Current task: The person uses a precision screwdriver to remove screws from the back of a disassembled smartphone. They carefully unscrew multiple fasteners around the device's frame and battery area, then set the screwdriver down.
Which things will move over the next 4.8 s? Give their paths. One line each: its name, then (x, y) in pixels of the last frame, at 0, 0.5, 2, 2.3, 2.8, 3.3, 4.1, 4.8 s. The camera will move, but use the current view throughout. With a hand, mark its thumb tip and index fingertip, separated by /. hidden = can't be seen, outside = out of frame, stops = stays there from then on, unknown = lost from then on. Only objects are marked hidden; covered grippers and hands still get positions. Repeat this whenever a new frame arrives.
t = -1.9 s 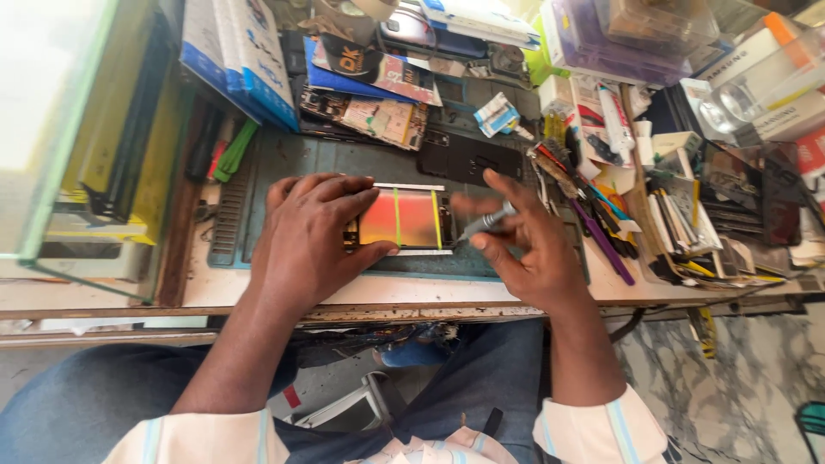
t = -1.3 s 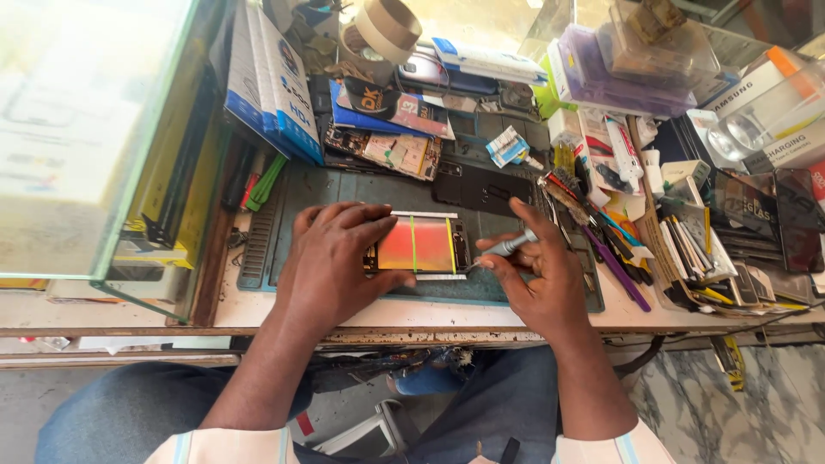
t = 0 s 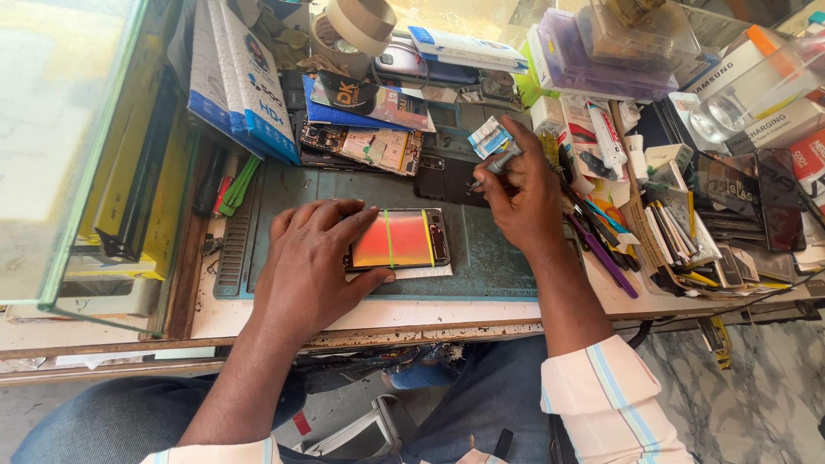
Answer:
silver precision screwdriver: (496, 164) (480, 196) (434, 231) (431, 230) (444, 218) (486, 218) (470, 234) (471, 237)
left hand: (388, 277)/(371, 207) (385, 276)/(370, 208) (376, 259)/(378, 254) (377, 259)/(381, 256) (391, 273)/(388, 233) (395, 279)/(373, 202) stops
right hand: (480, 173)/(508, 118) (469, 205)/(480, 143) (429, 244)/(458, 219) (426, 243)/(451, 215) (437, 232)/(459, 193) (472, 230)/(505, 180) (452, 253)/(471, 199) (453, 253)/(465, 197)

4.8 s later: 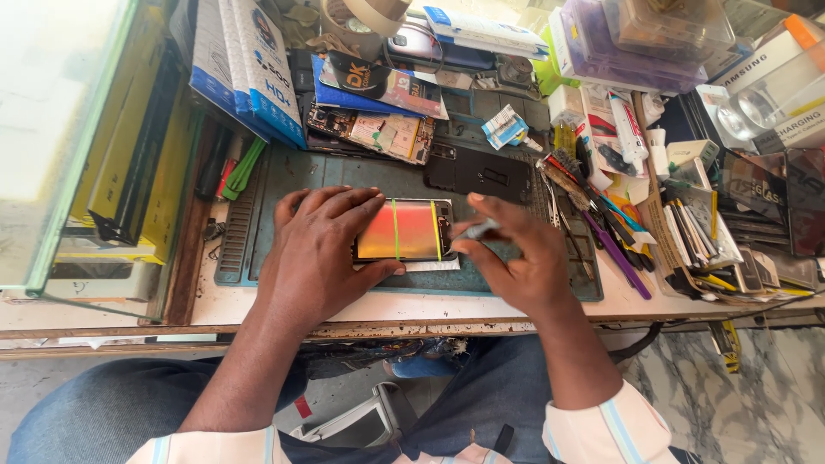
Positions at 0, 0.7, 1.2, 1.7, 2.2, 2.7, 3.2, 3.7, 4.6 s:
silver precision screwdriver: (478, 232) (477, 235) (479, 232) (475, 229) (493, 224) stops
right hand: (459, 247)/(474, 190) (461, 248)/(474, 191) (461, 247)/(478, 192) (458, 246)/(480, 186) (467, 237)/(510, 176) (476, 226)/(523, 169) (467, 227)/(507, 168) (474, 223)/(516, 166) (473, 227)/(516, 170)

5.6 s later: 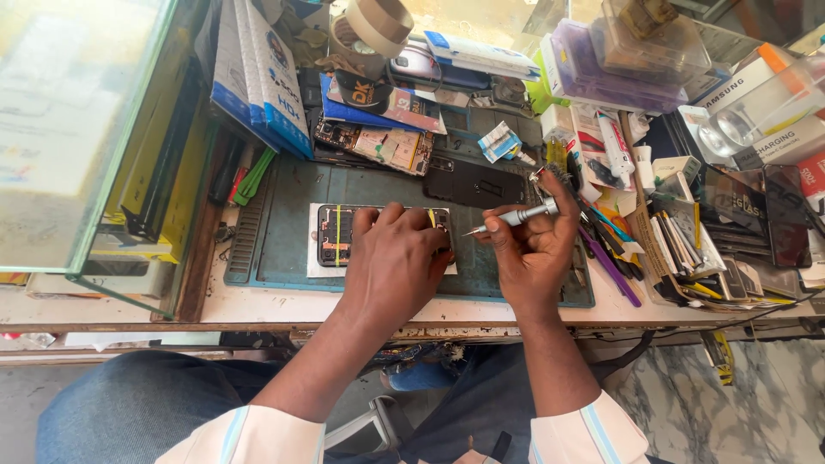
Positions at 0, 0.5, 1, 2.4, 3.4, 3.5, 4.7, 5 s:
silver precision screwdriver: (513, 218) (513, 221) (508, 226) (492, 238) (488, 236) (493, 233) (472, 205) (465, 212)
left hand: (445, 254)/(444, 244) (441, 263)/(441, 254) (433, 266)/(426, 261) (425, 255)/(427, 233) (425, 253)/(426, 202) (424, 251)/(422, 196) (402, 266)/(363, 189) (402, 265)/(363, 190)
right hand: (494, 219)/(546, 175) (496, 222)/(547, 177) (490, 229)/(541, 182) (480, 252)/(523, 194) (475, 248)/(519, 192) (481, 243)/(528, 188) (453, 223)/(473, 169) (456, 224)/(470, 169)

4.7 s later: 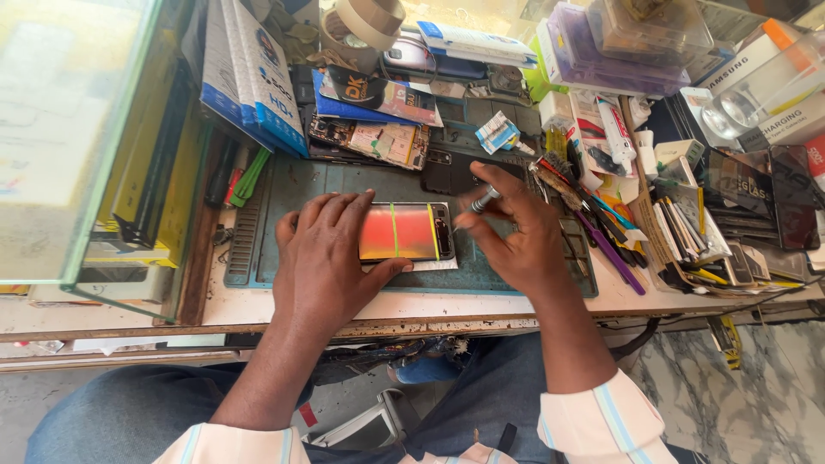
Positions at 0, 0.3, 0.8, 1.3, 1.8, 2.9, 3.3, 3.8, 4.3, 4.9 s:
silver precision screwdriver: (478, 204) (472, 211) (479, 213) (487, 209) (481, 203) (522, 150) (509, 152) (471, 184) (441, 205) (451, 202)
left hand: (408, 266)/(367, 190) (408, 265)/(367, 190) (406, 266)/(367, 192) (406, 264)/(367, 192) (406, 265)/(369, 193) (404, 261)/(367, 195) (404, 262)/(368, 194) (401, 254)/(384, 208) (385, 246)/(387, 239) (393, 252)/(381, 217)
right hand: (459, 222)/(479, 167) (462, 223)/(475, 167) (470, 224)/(486, 164) (466, 225)/(481, 169) (467, 223)/(487, 165) (506, 156)/(542, 103) (495, 163)/(524, 112) (460, 192)/(492, 143) (433, 213)/(459, 165) (440, 208)/(471, 162)

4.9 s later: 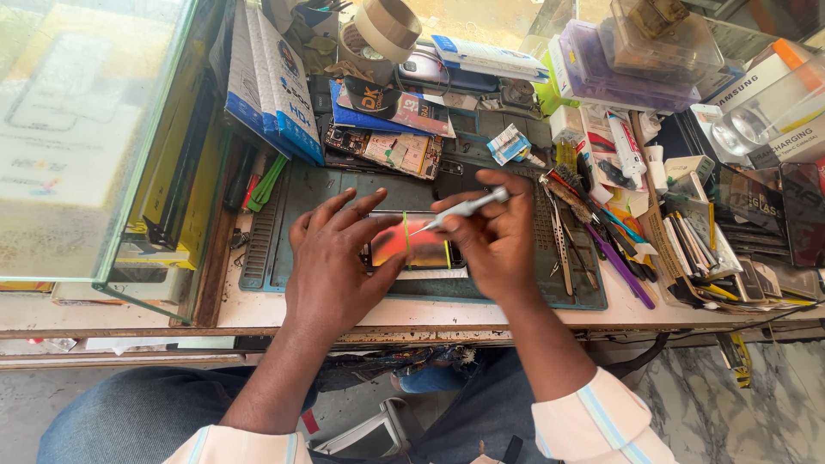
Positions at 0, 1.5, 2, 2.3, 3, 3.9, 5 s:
silver precision screwdriver: (462, 211) (476, 186) (477, 183) (480, 182) (480, 184) (535, 168) (521, 161)
left hand: (403, 258)/(393, 224) (415, 269)/(385, 205) stops
right hand: (451, 217)/(482, 173) (469, 200)/(481, 142) (465, 192)/(481, 137) (470, 193)/(488, 135) (472, 195)/(489, 140) (517, 167)/(558, 125) (508, 162)/(538, 128)

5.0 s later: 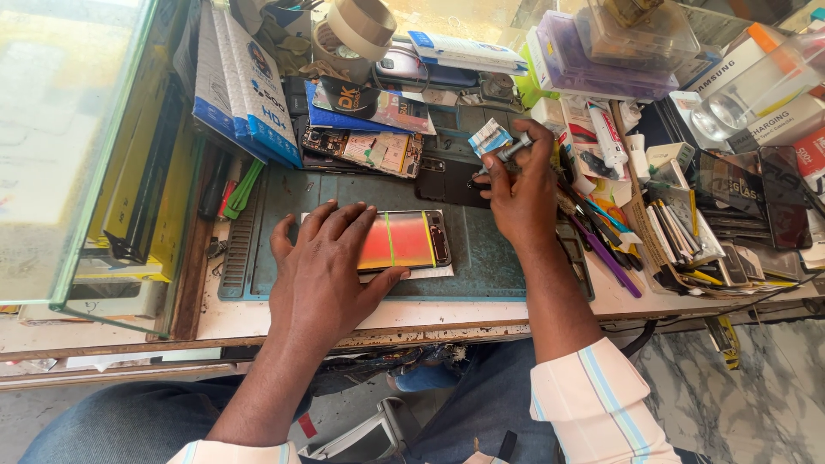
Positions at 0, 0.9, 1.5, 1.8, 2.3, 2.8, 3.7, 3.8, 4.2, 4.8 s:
silver precision screwdriver: (504, 156) (465, 191) (472, 202) (465, 207) (470, 207) (446, 218) (443, 218) (443, 218) (446, 220) (483, 189)
left hand: (398, 273)/(370, 208) (399, 272)/(369, 211) (399, 272)/(369, 212) (399, 273)/(367, 214) (399, 273)/(368, 214) (405, 271)/(406, 255) (388, 261)/(398, 254) (387, 260)/(397, 255) (387, 256)/(393, 256) (401, 283)/(368, 206)
right hand: (491, 158)/(520, 122) (459, 193)/(480, 152) (463, 202)/(476, 160) (457, 208)/(466, 168) (460, 210)/(468, 168) (439, 228)/(455, 181) (439, 225)/(464, 190) (440, 226)/(465, 191) (440, 228)/(470, 198) (467, 195)/(497, 153)

